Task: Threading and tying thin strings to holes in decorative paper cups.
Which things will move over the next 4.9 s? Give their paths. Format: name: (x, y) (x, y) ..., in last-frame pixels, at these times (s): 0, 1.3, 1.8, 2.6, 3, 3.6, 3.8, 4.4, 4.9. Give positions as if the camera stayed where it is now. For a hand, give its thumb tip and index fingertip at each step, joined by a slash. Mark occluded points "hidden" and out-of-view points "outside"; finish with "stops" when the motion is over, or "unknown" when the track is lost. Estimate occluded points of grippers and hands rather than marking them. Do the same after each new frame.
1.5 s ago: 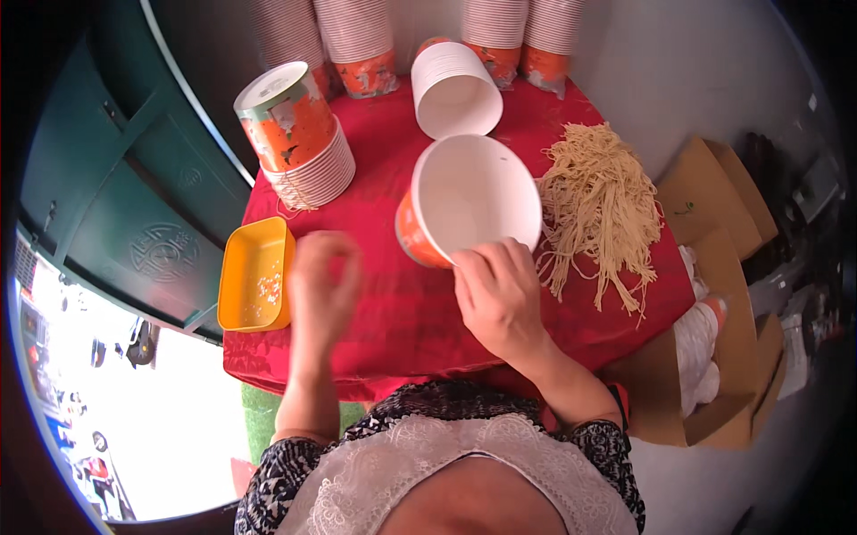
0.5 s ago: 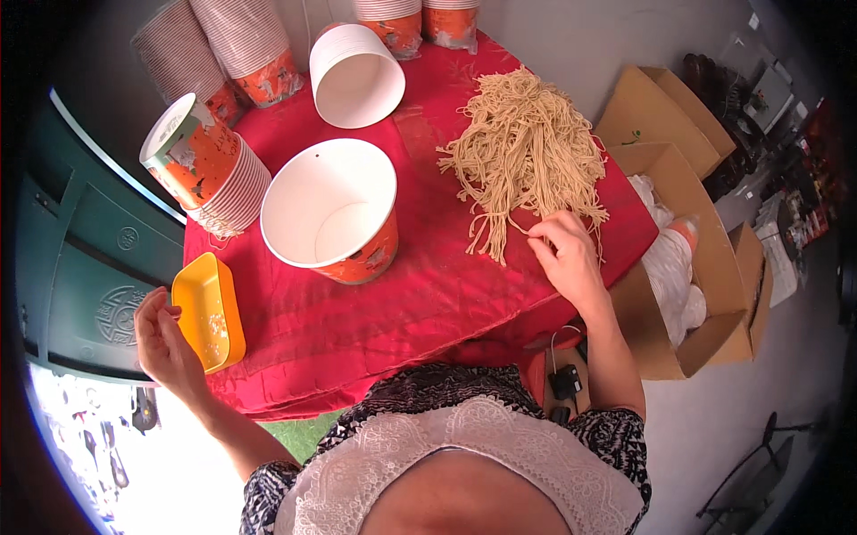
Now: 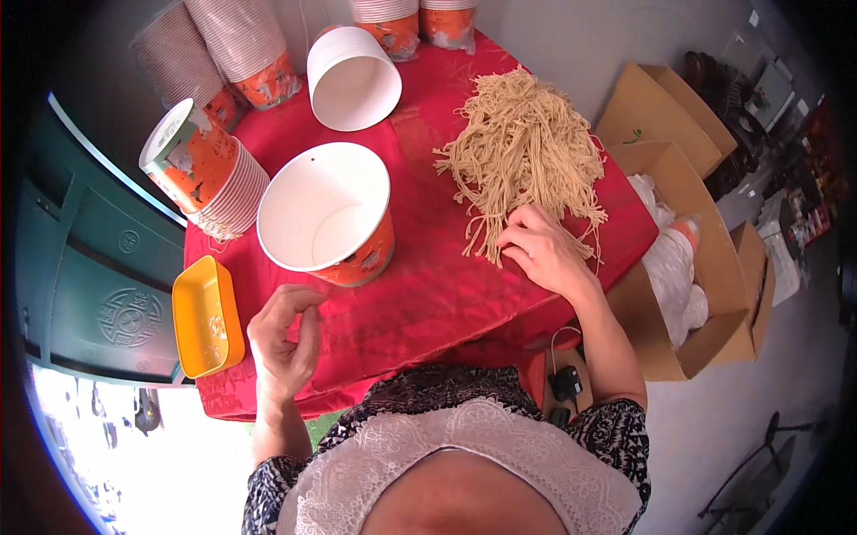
orange paper cup with white interior: (328, 214) (328, 214) (328, 214) (328, 214) (338, 219) stops
thin beige string: (503, 237) (448, 284) (450, 279) (441, 281) (417, 291) (408, 276) (407, 275) (396, 262) (393, 265)
left hand: (306, 313)/(315, 301) (448, 306)/(423, 295) (404, 298)/(399, 309) (316, 288)/(305, 284) (327, 270)/(324, 259) (329, 266)/(323, 255) (330, 267)/(323, 255) (353, 259)/(374, 225) (358, 254)/(353, 258)
right hand: (510, 249)/(510, 242) (452, 286)/(457, 284) (415, 305)/(420, 299) (411, 305)/(418, 306) (417, 293)/(423, 296) (411, 278)/(417, 281) (410, 277)/(415, 280) (400, 265)/(404, 266) (402, 274)/(406, 271)

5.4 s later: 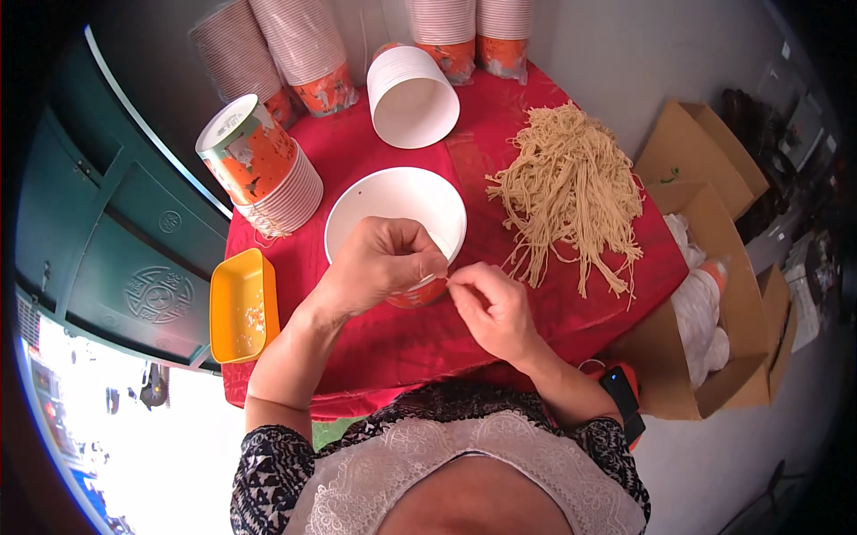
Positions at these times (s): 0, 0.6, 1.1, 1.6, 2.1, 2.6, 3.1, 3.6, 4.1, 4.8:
thin beige string: (446, 278) (446, 243) (448, 240) (445, 237) (443, 244) (449, 243) (456, 248) (448, 238) stops
left hand: (436, 265)/(432, 273) (443, 258)/(439, 261) (442, 256)/(436, 257) (438, 264)/(428, 259) (429, 258)/(426, 249) (431, 258)/(429, 251) (430, 253)/(427, 251) (430, 253)/(432, 245) (433, 258)/(430, 247) (429, 261)/(424, 260)
right hand: (454, 289)/(455, 285) (468, 256)/(461, 254) (460, 259)/(462, 254) (458, 245)/(452, 236) (455, 246)/(445, 231) (448, 259)/(452, 248) (461, 264)/(463, 255) (455, 255)/(448, 243) (444, 261)/(446, 254) (449, 253)/(445, 247)

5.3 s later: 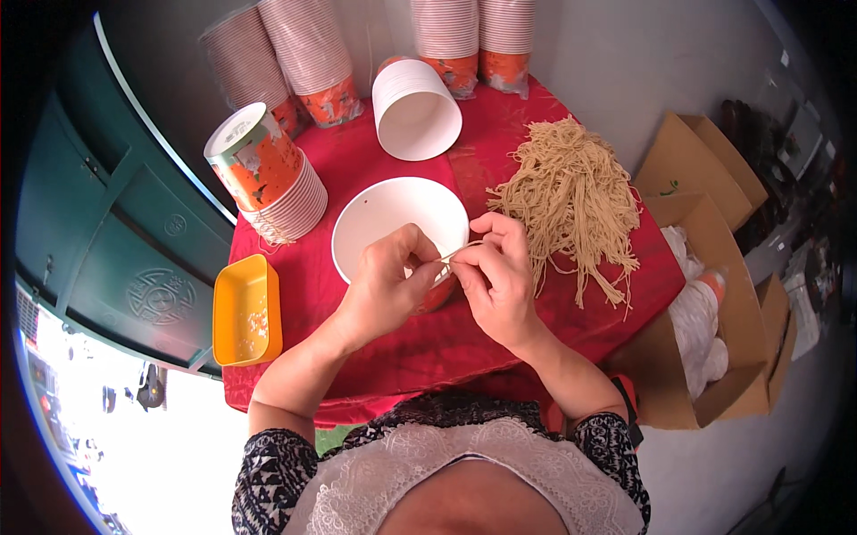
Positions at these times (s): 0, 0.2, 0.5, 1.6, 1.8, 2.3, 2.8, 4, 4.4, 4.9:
orange paper cup with white interior: (402, 243) (402, 243) (402, 243) (402, 243) (402, 243) (402, 243) (402, 243) (402, 243) (402, 243) (432, 295)
thin beige string: (457, 250) (458, 253) (453, 263) (445, 265) (446, 264) (446, 267) (442, 270) (452, 279) (446, 278) (498, 250)
left hand: (433, 265)/(429, 263) (433, 266)/(430, 263) (427, 259)/(422, 262) (428, 278)/(430, 271) (429, 277)/(433, 268) (434, 264)/(435, 259) (415, 273)/(427, 267) (428, 271)/(421, 270) (419, 270)/(412, 272) (349, 272)/(395, 258)
right hand: (454, 265)/(460, 260) (456, 270)/(463, 264) (466, 288)/(462, 284) (448, 266)/(455, 259) (448, 265)/(455, 260) (450, 271)/(451, 268) (450, 275)/(444, 277) (498, 272)/(484, 284) (486, 263)/(481, 282) (537, 216)/(536, 235)

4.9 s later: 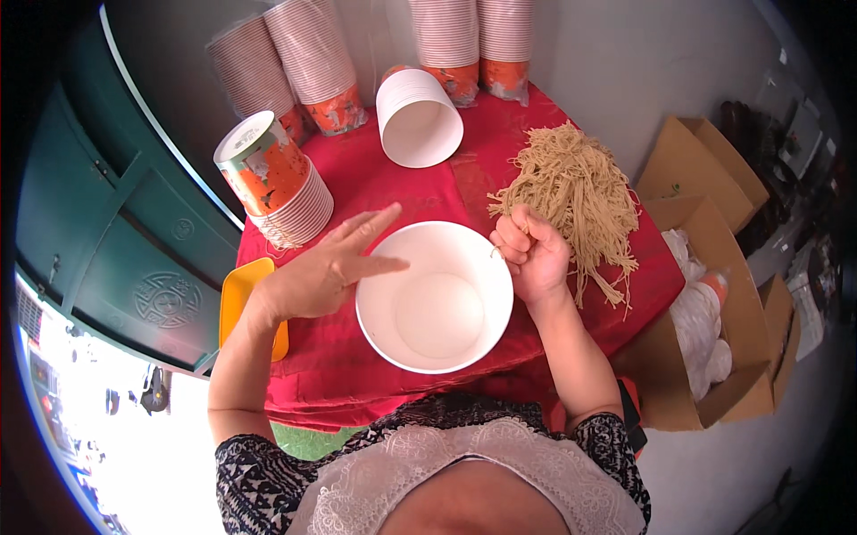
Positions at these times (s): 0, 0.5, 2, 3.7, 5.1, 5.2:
orange paper cup with white interior: (434, 296) (394, 239) (391, 250) stops
thin beige string: (497, 251) (447, 215) (442, 241) (426, 243) stops
left hand: (355, 274)/(398, 260) (373, 292)/(374, 285) (462, 325)/(454, 318) (417, 263)/(429, 256) (416, 269)/(416, 267) (412, 270)/(408, 268)
right hand: (534, 218)/(533, 237) (527, 251)/(513, 248) (473, 313)/(468, 299) (447, 274)/(455, 274) stops

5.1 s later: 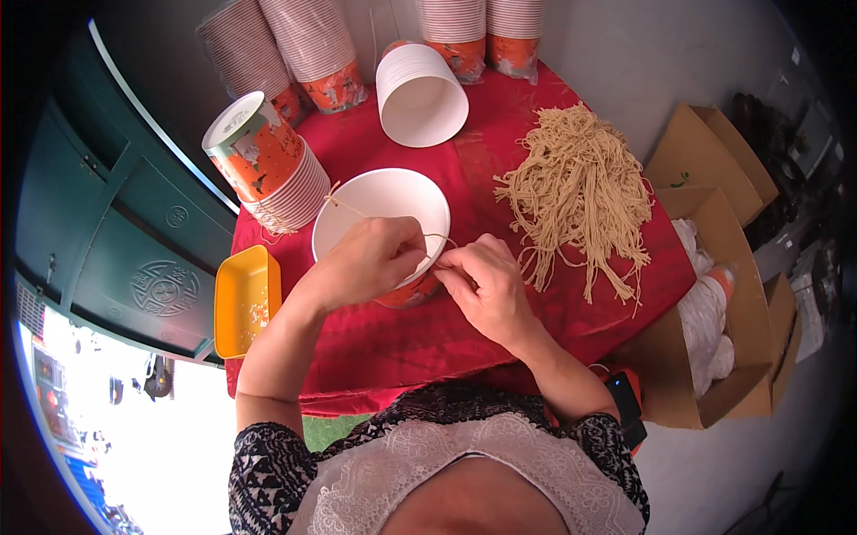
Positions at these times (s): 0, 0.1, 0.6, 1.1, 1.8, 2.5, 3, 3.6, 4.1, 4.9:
thin beige string: (433, 235) (432, 235) (438, 248) (446, 240) (432, 231) (432, 235) (431, 244) (430, 250) (430, 238) (431, 255)
left hand: (417, 260)/(417, 257) (412, 261)/(408, 258) (428, 258)/(415, 268) (432, 258)/(433, 254) (434, 251)/(431, 254) (431, 251)/(425, 251) (430, 253)/(422, 252) (423, 256)/(418, 246) stops
right hand: (440, 270)/(446, 265) (447, 270)/(452, 266) (440, 270)/(445, 266) (480, 244)/(473, 246) (461, 254)/(453, 244) (451, 251)/(452, 250) (449, 262)/(448, 258) (449, 252)/(446, 246) (449, 243)/(442, 232) (450, 264)/(457, 261)

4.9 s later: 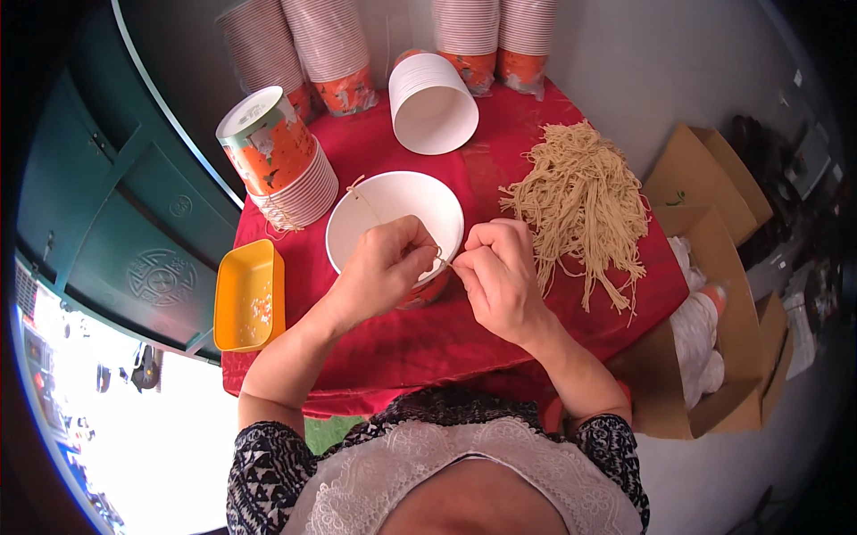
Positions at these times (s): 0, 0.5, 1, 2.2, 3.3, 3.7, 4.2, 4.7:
orange paper cup with white interior: (396, 238) (396, 238) (396, 238) (396, 238) (396, 238) (396, 238) (402, 237) (410, 188)
thin beige string: (441, 257) (429, 251) (441, 253) (439, 245) (434, 244) (432, 236) (425, 223) hidden
left hand: (428, 254)/(424, 255) (416, 245)/(413, 247) (429, 255)/(428, 250) (431, 276)/(429, 271) (435, 280)/(432, 279) (427, 284)/(426, 288) (415, 285)/(416, 271) (364, 304)/(350, 293)
right hand: (459, 266)/(466, 263) (461, 276)/(466, 275) (452, 266)/(454, 260) (448, 277)/(449, 268) (451, 272)/(452, 272) (455, 261)/(467, 259) (459, 265)/(459, 249) (487, 246)/(491, 243)

